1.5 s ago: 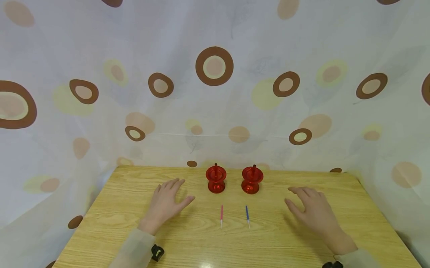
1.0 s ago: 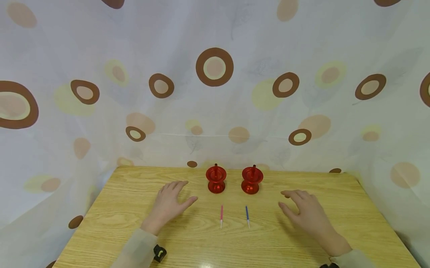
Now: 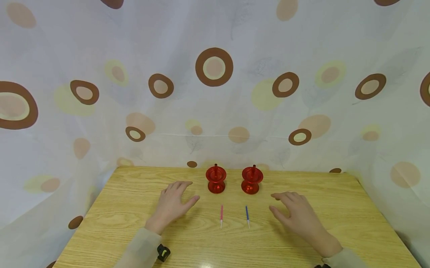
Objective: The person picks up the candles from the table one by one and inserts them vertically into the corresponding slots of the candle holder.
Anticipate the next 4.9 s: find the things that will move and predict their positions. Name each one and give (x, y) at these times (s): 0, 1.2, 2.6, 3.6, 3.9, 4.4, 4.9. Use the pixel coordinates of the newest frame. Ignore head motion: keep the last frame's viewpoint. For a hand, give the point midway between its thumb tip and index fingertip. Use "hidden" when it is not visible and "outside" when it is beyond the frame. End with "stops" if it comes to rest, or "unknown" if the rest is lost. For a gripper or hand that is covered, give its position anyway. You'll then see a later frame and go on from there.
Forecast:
left hand: (202, 187) (207, 185) (214, 180) (214, 179) stops
right hand: (273, 200) (263, 201) (253, 204) (245, 207) (242, 207) (241, 207) (238, 207)

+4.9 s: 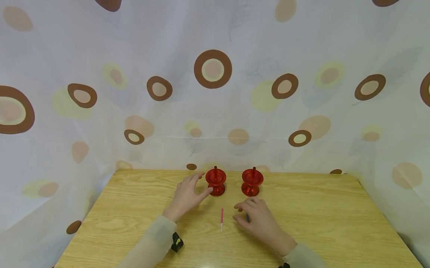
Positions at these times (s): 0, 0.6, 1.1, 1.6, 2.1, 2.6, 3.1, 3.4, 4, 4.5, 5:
pink candle: (222, 217) (222, 217) (222, 217) (222, 217) (222, 217) (222, 217) (222, 217) (222, 217) (219, 217) (218, 217) (222, 207)
right hand: (239, 210) (235, 211) (232, 211) (230, 212) (228, 214) (228, 218) (226, 219) (226, 219) (226, 219) (227, 219) (231, 210)

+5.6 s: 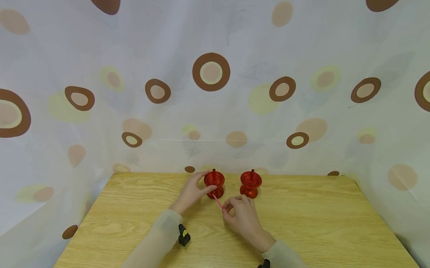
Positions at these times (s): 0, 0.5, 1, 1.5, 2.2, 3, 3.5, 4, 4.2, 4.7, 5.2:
pink candle: (219, 203) (218, 201) (219, 197) (221, 191) (220, 186) (220, 180) (220, 175) (220, 171) (219, 169) (216, 165) (215, 162)
right hand: (228, 207) (225, 205) (225, 202) (226, 196) (225, 189) (225, 182) (224, 177) (223, 173) (222, 171) (220, 167) (219, 164)

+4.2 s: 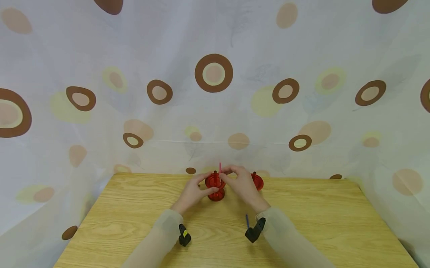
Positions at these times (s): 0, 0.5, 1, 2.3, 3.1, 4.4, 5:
pink candle: (220, 170) (218, 167) (217, 164) (216, 161) (216, 163) stops
right hand: (224, 173) (222, 169) (221, 166) (220, 163) (219, 165) stops

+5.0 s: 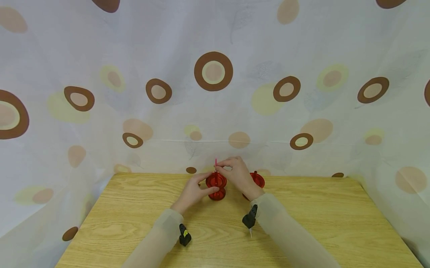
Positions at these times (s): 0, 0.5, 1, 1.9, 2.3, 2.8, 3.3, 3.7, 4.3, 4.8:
left hand: (221, 177) (221, 177) (221, 178) (220, 178) (219, 178) (216, 178) (216, 179) (216, 183) (220, 188) (221, 192)
right hand: (220, 167) (221, 168) (220, 169) (224, 170) (227, 172) (230, 176) (235, 179) (239, 180) (244, 183) (250, 187)

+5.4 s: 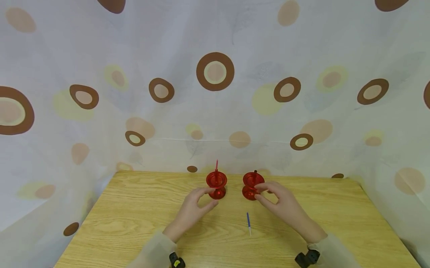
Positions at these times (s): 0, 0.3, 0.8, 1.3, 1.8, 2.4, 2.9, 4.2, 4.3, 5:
left hand: (222, 193) (222, 196) (225, 200) (228, 206) (232, 213) (239, 217) (248, 218) (252, 221) stops
right hand: (258, 191) (263, 195) (271, 201) (278, 206) (283, 210) (285, 211) (282, 202) (270, 187) (271, 186) (269, 181)

